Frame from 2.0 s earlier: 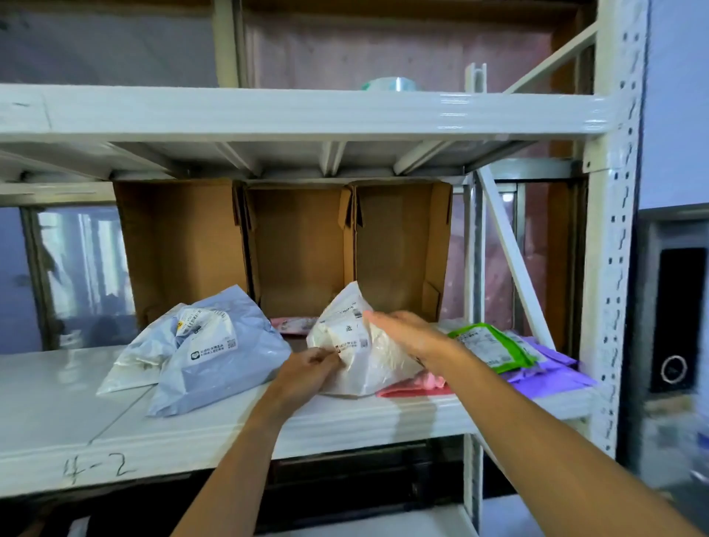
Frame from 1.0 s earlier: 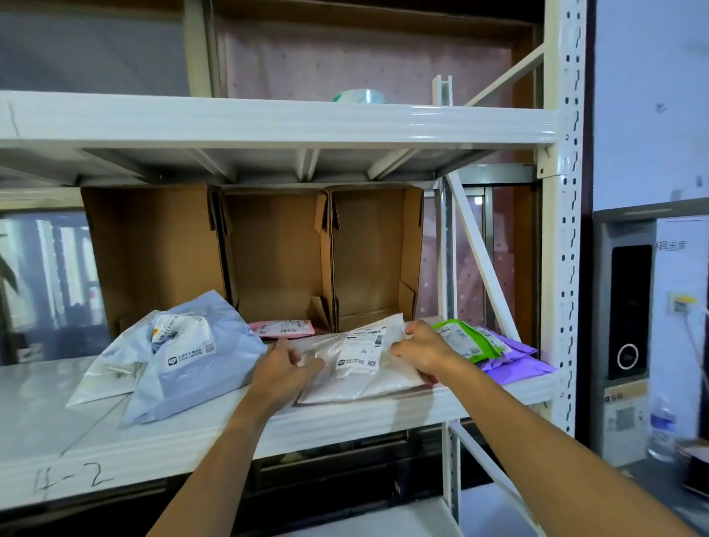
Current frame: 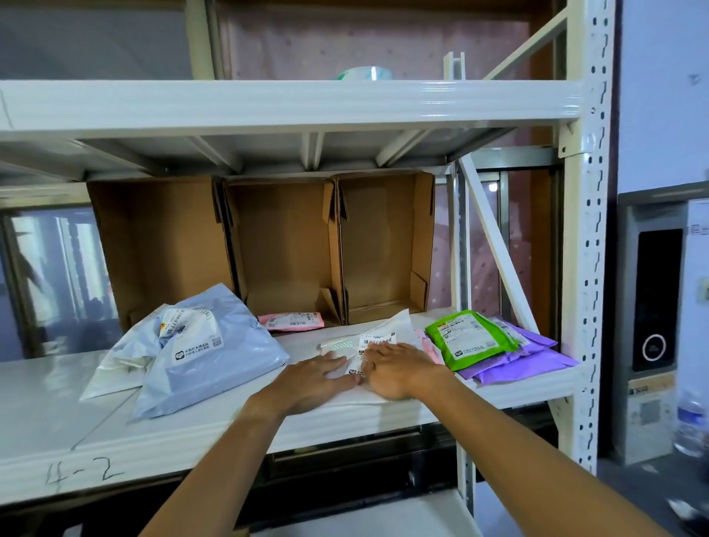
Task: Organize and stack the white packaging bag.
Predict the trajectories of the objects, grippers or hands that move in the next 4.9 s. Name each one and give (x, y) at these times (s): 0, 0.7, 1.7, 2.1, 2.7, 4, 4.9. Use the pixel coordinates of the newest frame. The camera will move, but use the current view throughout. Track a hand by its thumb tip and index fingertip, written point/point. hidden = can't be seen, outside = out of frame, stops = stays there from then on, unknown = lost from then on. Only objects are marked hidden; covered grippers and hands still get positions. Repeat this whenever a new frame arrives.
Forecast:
white plastic mailer with shipping label: (371, 352) (385, 345) (375, 349) (366, 343) (361, 351) (369, 354) (362, 350)
left hand: (361, 377)/(350, 355) (362, 348)/(354, 353) (370, 356)/(365, 340) (363, 359)/(361, 342) (356, 358)/(345, 340) (370, 374)/(365, 353) (358, 368)/(357, 352)
right hand: (361, 370)/(362, 351) (365, 374)/(378, 371) (367, 370)/(372, 352) (367, 355)/(377, 343) (361, 357)/(361, 341) (369, 380)/(372, 374) (363, 378)/(365, 364)

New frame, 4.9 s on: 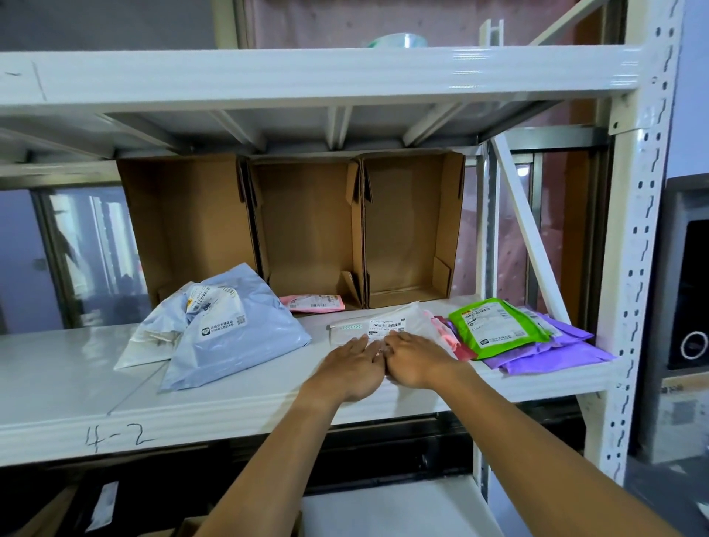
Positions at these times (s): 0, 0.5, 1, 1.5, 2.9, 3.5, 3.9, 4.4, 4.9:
white plastic mailer with shipping label: (384, 334) (384, 333) (383, 330) (378, 334) (413, 351) stops
small pink mailer: (311, 303) (311, 303) (311, 303) (311, 303) (311, 303) (322, 303) (313, 305) (320, 302) (325, 292)
left hand: (380, 352)/(379, 336) (379, 353)/(371, 337) (381, 353)/(370, 337) (377, 354)/(374, 345) (314, 328)/(312, 323) (302, 302)/(301, 301) (299, 315)/(297, 308) (304, 315)/(302, 297) (305, 308)/(296, 298)
right hand: (384, 363)/(386, 348) (383, 363)/(390, 344) (384, 362)/(388, 348) (382, 360)/(392, 349) (315, 320)/(319, 315) (334, 299)/(338, 305) (334, 297)/(335, 305) (330, 294)/(330, 295) (341, 280)/(341, 274)

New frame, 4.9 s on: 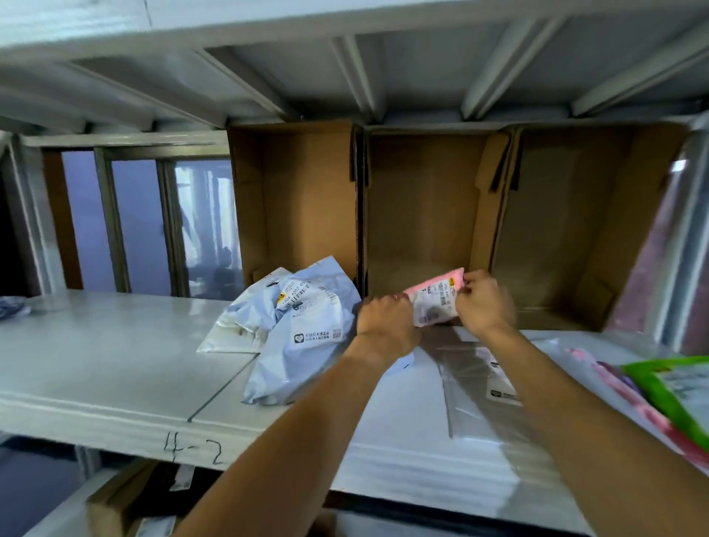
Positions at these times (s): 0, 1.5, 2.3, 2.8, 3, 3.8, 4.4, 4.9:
small pink mailer: (432, 300) (477, 377) (532, 369) (511, 407) (495, 366) (484, 387) (468, 398) (470, 409)
left hand: (414, 320)/(402, 305) (448, 385)/(456, 365) (484, 351)/(480, 331) (580, 361)/(568, 370) (521, 314)/(520, 327) (480, 376)/(479, 355) (474, 393)/(476, 352) (486, 406)/(490, 368)
right hand: (462, 291)/(461, 282) (521, 415)/(546, 434) (618, 314)/(585, 323) (609, 289)/(583, 306) (554, 358)/(531, 362) (509, 375)/(523, 360) (467, 365)/(466, 350) (468, 368)/(472, 362)

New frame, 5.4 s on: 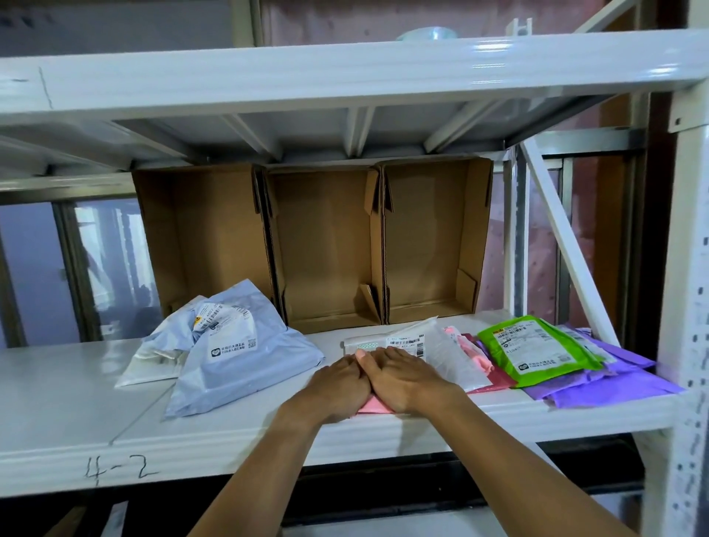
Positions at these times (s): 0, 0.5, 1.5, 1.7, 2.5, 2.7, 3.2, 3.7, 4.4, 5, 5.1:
small pink mailer: (373, 390) (377, 391) (371, 391) (367, 393) (376, 387) (377, 385) (377, 387) (380, 391) (376, 378) (384, 367) (386, 366)
left hand: (372, 378)/(377, 358) (370, 372)/(370, 351) (369, 372)/(380, 366) (366, 368)/(375, 380) (371, 362)/(372, 351) (371, 363)/(373, 356) (370, 363)/(374, 360) (373, 364)/(368, 362) (364, 361)/(358, 361) (367, 361)/(372, 366) (372, 369)/(379, 366)
right hand: (362, 349)/(365, 355) (377, 371)/(378, 363) (372, 375)/(366, 361) (376, 375)/(373, 366) (376, 377)/(373, 354) (379, 388)/(373, 360) (378, 379)/(375, 361) (380, 372)/(376, 364) (379, 372)/(377, 360) (389, 370)/(398, 338) (389, 359)/(391, 339)

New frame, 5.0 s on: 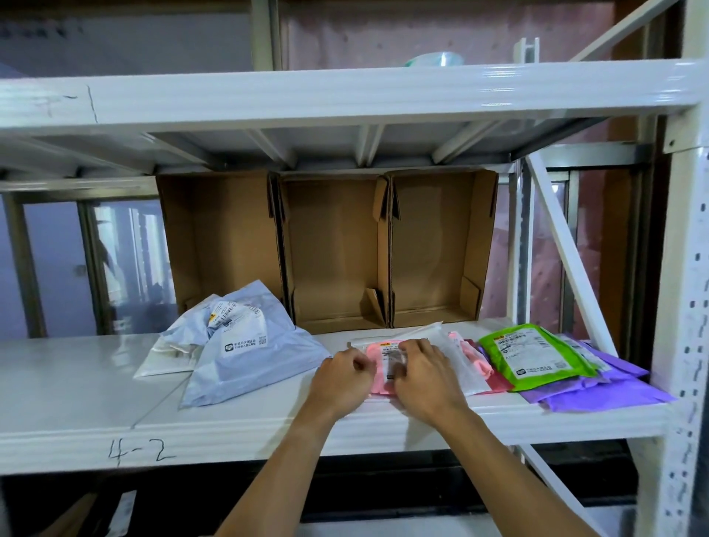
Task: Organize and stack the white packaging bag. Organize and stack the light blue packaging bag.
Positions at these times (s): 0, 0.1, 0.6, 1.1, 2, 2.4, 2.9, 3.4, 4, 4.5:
light blue plastic mailer: (247, 345) (247, 345) (247, 345) (247, 345) (229, 335) (230, 334) (265, 321) (297, 322) (303, 330) (303, 330)
white padded envelope: (165, 355) (165, 355) (165, 355) (165, 355) (165, 355) (165, 355) (165, 355) (165, 355) (188, 329) (200, 330)
left hand: (371, 361)/(376, 366) (376, 368)/(383, 367) (389, 368)/(393, 359) (361, 370)/(363, 360) (235, 369)/(218, 342) (251, 381)/(234, 344) (287, 358)/(272, 321) (317, 354)/(312, 343) (216, 324)/(217, 340) (179, 348)/(160, 333)
right hand: (392, 371)/(401, 341) (392, 359)/(395, 341) (397, 372)/(398, 362) (371, 375)/(381, 352) (261, 366)/(267, 323) (249, 384)/(275, 345) (279, 375)/(301, 334) (286, 381)/(311, 339) (246, 381)/(259, 373) (215, 374)/(238, 349)

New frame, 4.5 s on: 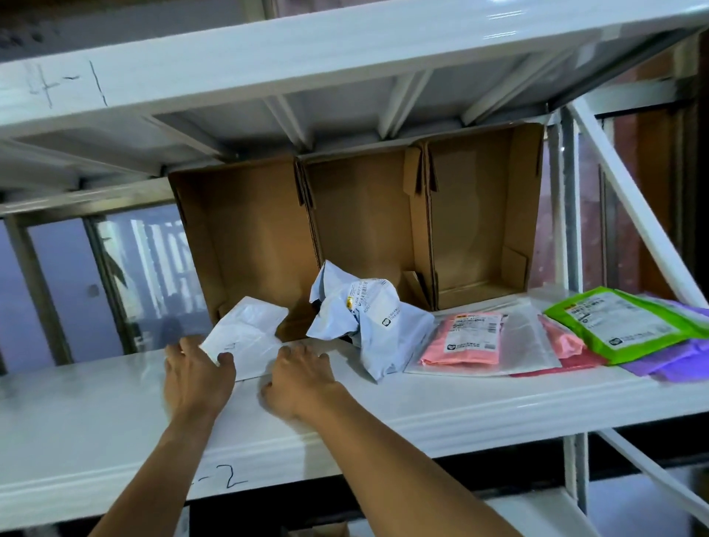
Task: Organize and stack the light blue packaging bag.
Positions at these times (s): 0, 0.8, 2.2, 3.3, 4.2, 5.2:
white padded envelope: (244, 338) (244, 339) (392, 252) (539, 298) (514, 259) (513, 352)
left hand: (222, 359)/(199, 346) (223, 363)/(190, 357) (328, 254)/(328, 272) (432, 288)/(434, 292) (445, 272)/(396, 295) (429, 353)/(428, 328)
right hand: (268, 383)/(285, 353) (275, 352)/(291, 346) (429, 285)/(437, 274) (555, 239)/(538, 282) (525, 220)/(517, 206) (472, 353)/(473, 352)

